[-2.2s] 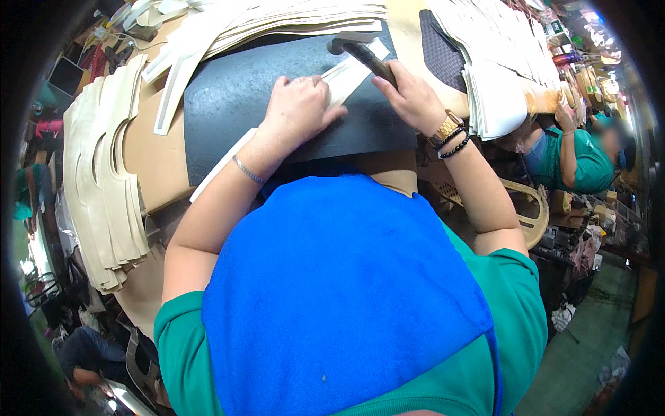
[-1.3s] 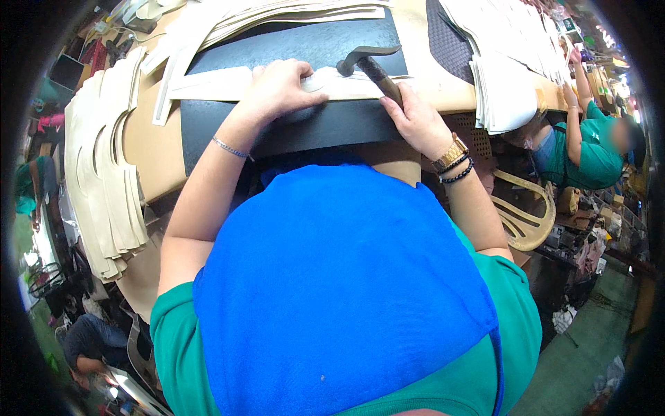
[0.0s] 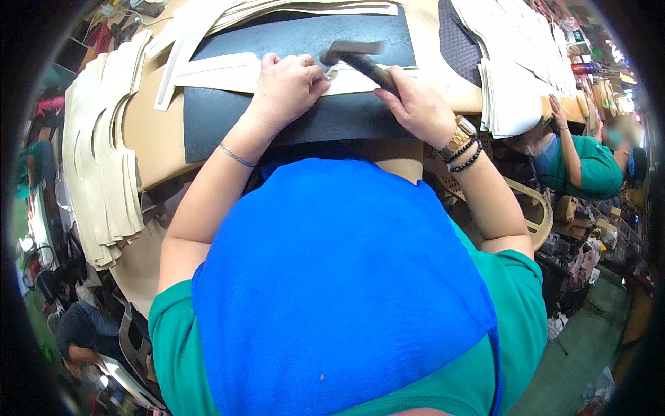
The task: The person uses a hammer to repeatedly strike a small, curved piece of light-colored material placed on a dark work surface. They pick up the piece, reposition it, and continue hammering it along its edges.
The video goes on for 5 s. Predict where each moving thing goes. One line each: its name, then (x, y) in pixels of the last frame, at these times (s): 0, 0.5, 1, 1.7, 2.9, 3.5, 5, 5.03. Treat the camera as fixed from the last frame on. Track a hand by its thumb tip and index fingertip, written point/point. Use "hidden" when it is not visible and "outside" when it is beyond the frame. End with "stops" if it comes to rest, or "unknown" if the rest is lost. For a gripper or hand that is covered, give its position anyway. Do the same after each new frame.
hammer with dark handle: (366, 66) (359, 65) (349, 65) (389, 59) (395, 75) (389, 84) (370, 90) (372, 89)
curved cream leather piece: (324, 80) (316, 84) (305, 89) (339, 82) (353, 88) (348, 94) (339, 103) (339, 103)
left hand: (321, 85)/(316, 75) (310, 87)/(307, 82) (300, 95)/(294, 89) (337, 88)/(331, 80) (347, 86)/(342, 76) (338, 93)/(337, 83) (310, 102)/(317, 95) (310, 104)/(318, 96)
right hand: (378, 89)/(391, 81) (375, 92)/(390, 85) (367, 87)/(380, 77) (400, 87)/(409, 76) (402, 106)/(413, 94) (401, 111)/(411, 101) (384, 119)/(396, 108) (384, 117)/(396, 105)

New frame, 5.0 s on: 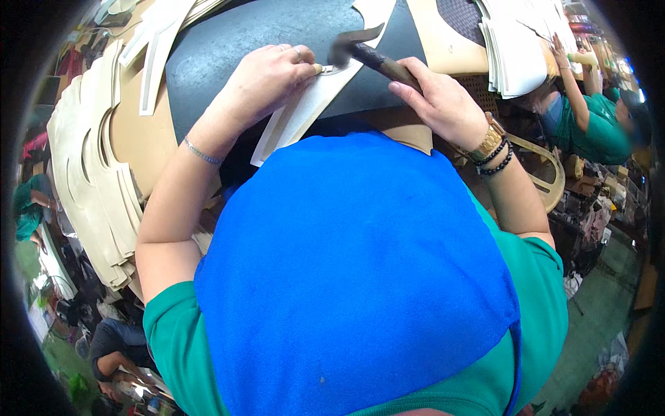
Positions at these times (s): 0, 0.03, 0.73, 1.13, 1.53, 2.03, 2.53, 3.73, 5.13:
hammer with dark handle: (372, 58) (374, 57) (358, 49) (357, 36) (336, 34) (318, 57) (293, 85) (406, 11) (404, 24)
curved cream leather piece: (339, 75) (339, 75) (328, 63) (330, 59) (325, 60) (315, 72) (322, 63) (83, 171) hidden
curved cream leather piece: (168, 31) (168, 31) (168, 31) (168, 31) (168, 31) (168, 31) (168, 31) (168, 31) (318, 56)
left hand: (307, 78)/(314, 70) (307, 79)/(315, 71) (292, 73)/(283, 57) (291, 73)/(295, 59) (280, 83)/(285, 64) (264, 109)/(265, 92) (249, 118)/(248, 110) (146, 52)/(131, 49) (352, 11)/(343, 5)
right hand: (391, 88)/(402, 75) (391, 86)/(401, 72) (380, 77)/(389, 66) (376, 62)/(382, 51) (359, 59)/(363, 42) (335, 81)/(340, 60) (318, 108)/(330, 89) (409, 34)/(393, 40) (409, 50)/(421, 49)

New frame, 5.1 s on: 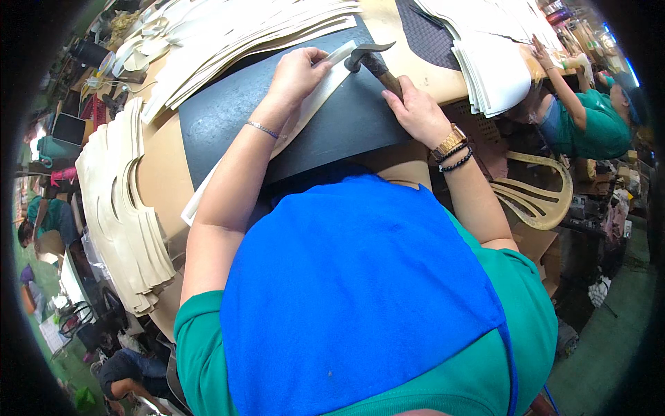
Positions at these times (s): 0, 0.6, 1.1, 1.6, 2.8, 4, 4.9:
hammer with dark handle: (378, 68) (361, 51) (350, 56) (338, 64) (337, 94) (321, 86) (312, 93)
curved cream leather piece: (301, 114) (294, 123) (290, 134) (285, 143) (278, 129) (277, 133) (262, 147)
left hand: (332, 65)/(324, 60) (315, 73)/(315, 73) (302, 93)/(310, 80) (295, 102)/(294, 95) (293, 128)/(275, 111) (287, 123)/(282, 119) (275, 140)/(269, 136)
right hand: (385, 92)/(398, 88) (371, 68)/(383, 60) (362, 74)/(372, 66) (351, 86)/(362, 77) (351, 117)/(366, 110) (338, 101)/(348, 87) (329, 112)/(337, 98)

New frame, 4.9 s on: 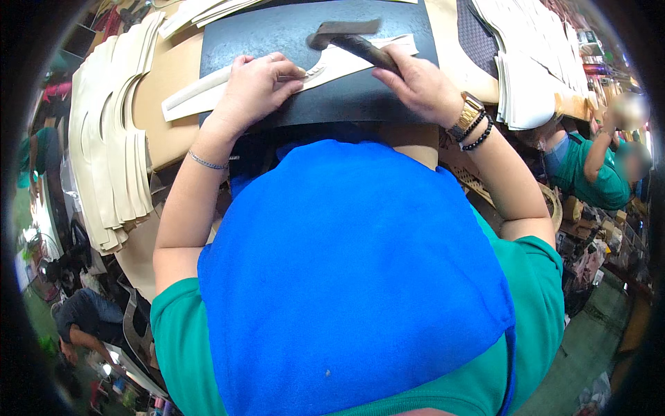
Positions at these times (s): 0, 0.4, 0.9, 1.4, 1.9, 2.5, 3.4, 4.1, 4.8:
hammer with dark handle: (362, 48) (392, 45) (393, 49) (404, 58) (394, 68) (380, 78) (371, 88) (360, 89) (360, 74)
curved cream leather piece: (310, 79) (351, 70) (347, 73) (353, 75) (348, 83) (341, 94) (334, 103) (332, 104) (331, 77)
left hand: (303, 84)/(297, 78) (352, 71)/(345, 62) (336, 82)/(335, 74) (346, 87)/(343, 73) (330, 88)/(326, 80) (329, 96)/(324, 93) (314, 93)/(317, 85) (301, 103)/(307, 93) (295, 84)/(289, 66)
right hand: (375, 72)/(384, 61) (404, 73)/(417, 67) (403, 70)/(414, 59) (416, 84)/(430, 74) (407, 97)/(418, 89) (397, 103)/(413, 95) (390, 117)/(401, 106) (381, 115)/(393, 104) (376, 100)/(388, 91)

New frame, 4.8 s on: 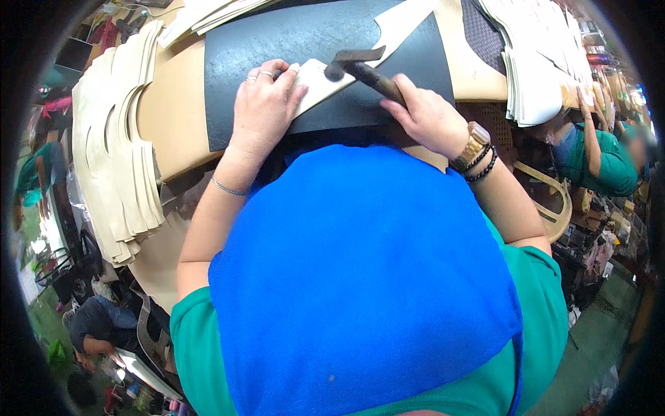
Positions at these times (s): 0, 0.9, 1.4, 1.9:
hammer with dark handle: (368, 75) (352, 40) (326, 63) (299, 87)
left hand: (302, 88)/(295, 69) (294, 92)/(297, 77) (271, 109)/(277, 90) (257, 119)/(256, 114)
right hand: (386, 101)/(397, 92) (367, 75)/(375, 64) (345, 90)/(351, 73) (319, 110)/(325, 90)

